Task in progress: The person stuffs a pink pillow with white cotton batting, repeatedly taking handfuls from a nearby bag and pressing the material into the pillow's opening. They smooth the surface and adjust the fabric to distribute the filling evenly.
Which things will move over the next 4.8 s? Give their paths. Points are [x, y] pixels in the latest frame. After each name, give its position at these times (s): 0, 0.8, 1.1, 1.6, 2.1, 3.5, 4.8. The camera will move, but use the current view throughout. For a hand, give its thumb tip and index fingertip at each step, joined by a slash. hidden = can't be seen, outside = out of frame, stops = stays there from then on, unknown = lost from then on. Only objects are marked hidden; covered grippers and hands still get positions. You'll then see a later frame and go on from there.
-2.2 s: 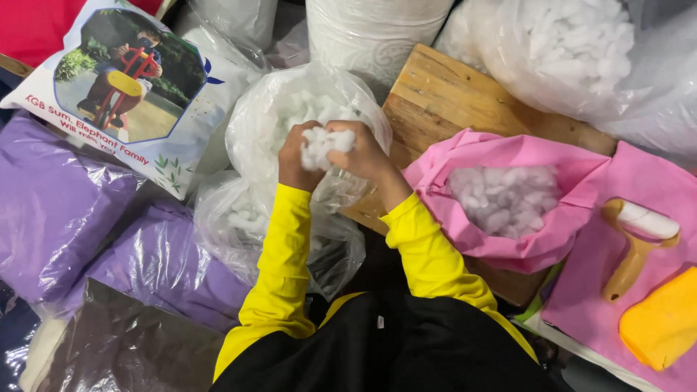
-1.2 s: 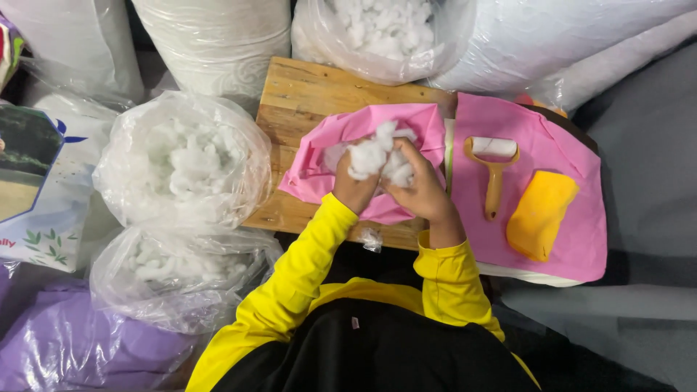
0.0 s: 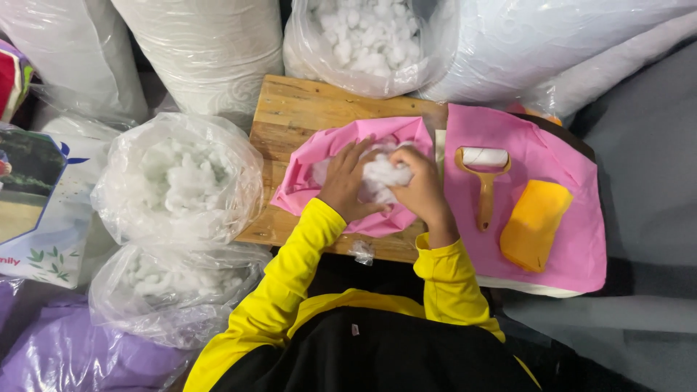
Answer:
handful of white cotton batting: [383, 177] [365, 175] hidden hidden hidden hidden hidden
left hand: [387, 210]/[383, 149] [339, 193]/[336, 162] [351, 186]/[346, 158] [354, 191]/[365, 177] [309, 175]/[278, 148] [282, 150]/[304, 151] [347, 184]/[357, 170]
right hand: [385, 179]/[392, 166] [393, 178]/[392, 150] [358, 181]/[358, 176] [379, 196]/[371, 190] [417, 154]/[424, 153] [461, 153]/[466, 152] [374, 194]/[368, 179]

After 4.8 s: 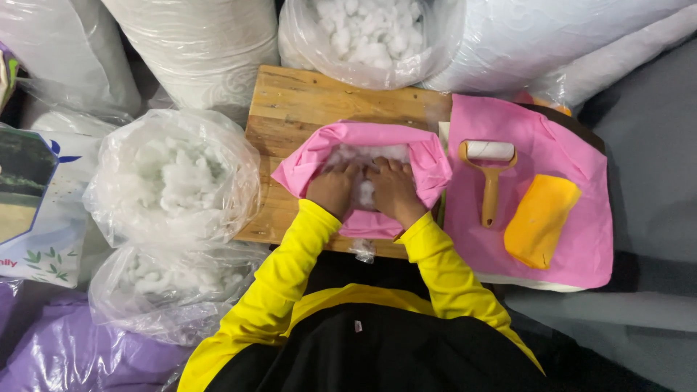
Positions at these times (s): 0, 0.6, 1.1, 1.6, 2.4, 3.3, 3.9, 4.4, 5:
handful of white cotton batting: hidden hidden hidden hidden [335, 182] [378, 174] [373, 165] hidden hidden
left hand: [347, 184]/[357, 170] [348, 195]/[348, 154] [314, 228]/[320, 215] [216, 199]/[179, 154] [323, 188]/[335, 169] [372, 217]/[376, 145] [365, 188]/[363, 139] [354, 198]/[355, 169] [355, 176]/[365, 158]
right hand: [374, 193]/[368, 177] [385, 200]/[384, 166] [383, 213]/[380, 203] [286, 235]/[279, 232] [357, 183]/[349, 176] [391, 177]/[402, 160] [385, 178]/[385, 156] [384, 183]/[384, 166] [374, 172]/[376, 161]

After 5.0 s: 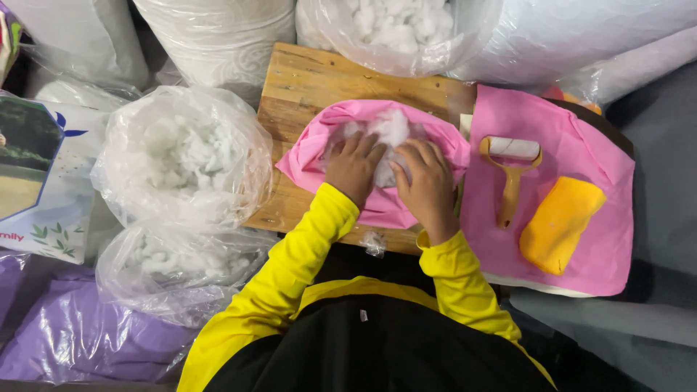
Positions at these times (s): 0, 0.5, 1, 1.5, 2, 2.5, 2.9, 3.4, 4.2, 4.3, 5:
pink pillow cover: [376, 161] [377, 167] [381, 163] [393, 187] [391, 208] [376, 160] [370, 165] [358, 149] [363, 151] [368, 151] [361, 159]
left hand: [372, 165]/[383, 146] [354, 183]/[365, 160] [320, 172]/[284, 152] [290, 168]/[299, 148] [278, 157]/[260, 157] [291, 171]/[307, 165] [350, 192]/[360, 183] [354, 207]/[357, 185] [351, 208]/[351, 183] [350, 208]/[350, 184] [357, 134]/[343, 103]
right hand: [392, 162]/[395, 150] [398, 189]/[394, 171] [451, 173]/[474, 154] [516, 169]/[488, 156] [543, 198]/[526, 200] [489, 207]/[469, 195] [420, 257]/[408, 224] [346, 125]/[347, 100] [366, 120]/[376, 92] [382, 127]/[391, 101] [375, 130]/[384, 105]

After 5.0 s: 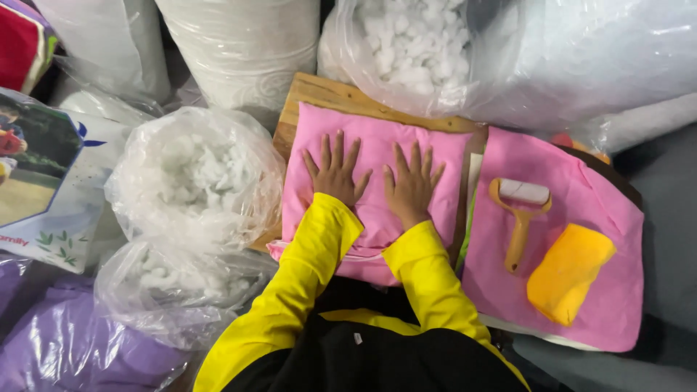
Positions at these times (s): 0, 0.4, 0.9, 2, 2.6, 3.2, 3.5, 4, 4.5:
pink pillow cover: [372, 191] [377, 185] [374, 182] [385, 190] [414, 226] [374, 184] [368, 192] [367, 183] [366, 185]
left hand: [371, 166]/[360, 135] [339, 155]/[310, 133] [374, 153]/[360, 124] [334, 184]/[316, 155] [453, 252]/[454, 219] [352, 221]/[354, 239] [387, 226]/[374, 181] [341, 148]/[322, 125] [340, 158]/[323, 136]
right hand: [388, 163]/[399, 139] [415, 163]/[429, 144] [384, 146]/[394, 127] [445, 197]/[456, 173] [457, 293]/[517, 262] [422, 235]/[405, 208] [402, 196]/[395, 173] [397, 156]/[414, 134] [422, 163]/[439, 141]

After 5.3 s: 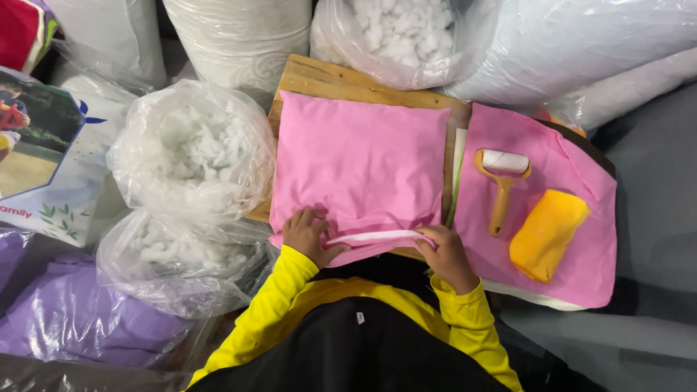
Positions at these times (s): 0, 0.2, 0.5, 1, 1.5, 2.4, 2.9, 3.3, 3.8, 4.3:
pink pillow cover: [362, 174] [360, 176] [379, 183] [426, 155] [410, 158] [437, 149] [388, 154] [395, 170] [396, 172] [397, 151]
left hand: [343, 251]/[326, 236] [307, 238]/[309, 222] [289, 178]/[295, 190] [297, 114]/[307, 100] [350, 127]/[387, 128] [338, 120]/[354, 109] [300, 123]/[326, 117] [313, 180]/[310, 186] [305, 149]/[326, 146] [283, 120]/[308, 115]
right hand: [413, 240]/[410, 233] [439, 242]/[426, 231] [479, 169]/[473, 169] [551, 151]/[540, 131] [458, 130]/[458, 129] [540, 130]/[525, 120] [472, 191]/[471, 186] [498, 165]/[490, 165] [467, 184]/[471, 194] [482, 163]/[471, 142]

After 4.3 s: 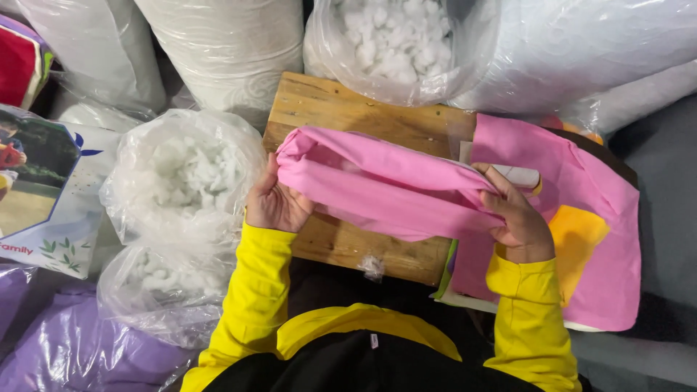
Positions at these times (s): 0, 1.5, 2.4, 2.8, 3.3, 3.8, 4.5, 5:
pink pillow cover: [390, 185] [380, 182] [372, 181] [376, 183] [371, 186] [364, 192] [360, 200] [360, 200]
left hand: [270, 154]/[297, 148] [382, 201]/[389, 194] [353, 172]/[358, 155] [388, 211]/[391, 176] [354, 213]/[366, 185] [342, 203]/[353, 181] [366, 224]/[364, 192] [232, 278]/[222, 270]
right hand: [482, 195]/[472, 168] [376, 213]/[373, 205] [399, 223]/[389, 187] [410, 207]/[398, 176] [383, 217]/[372, 199] [372, 215]/[371, 179] [393, 206]/[388, 200] [296, 272]/[294, 268]

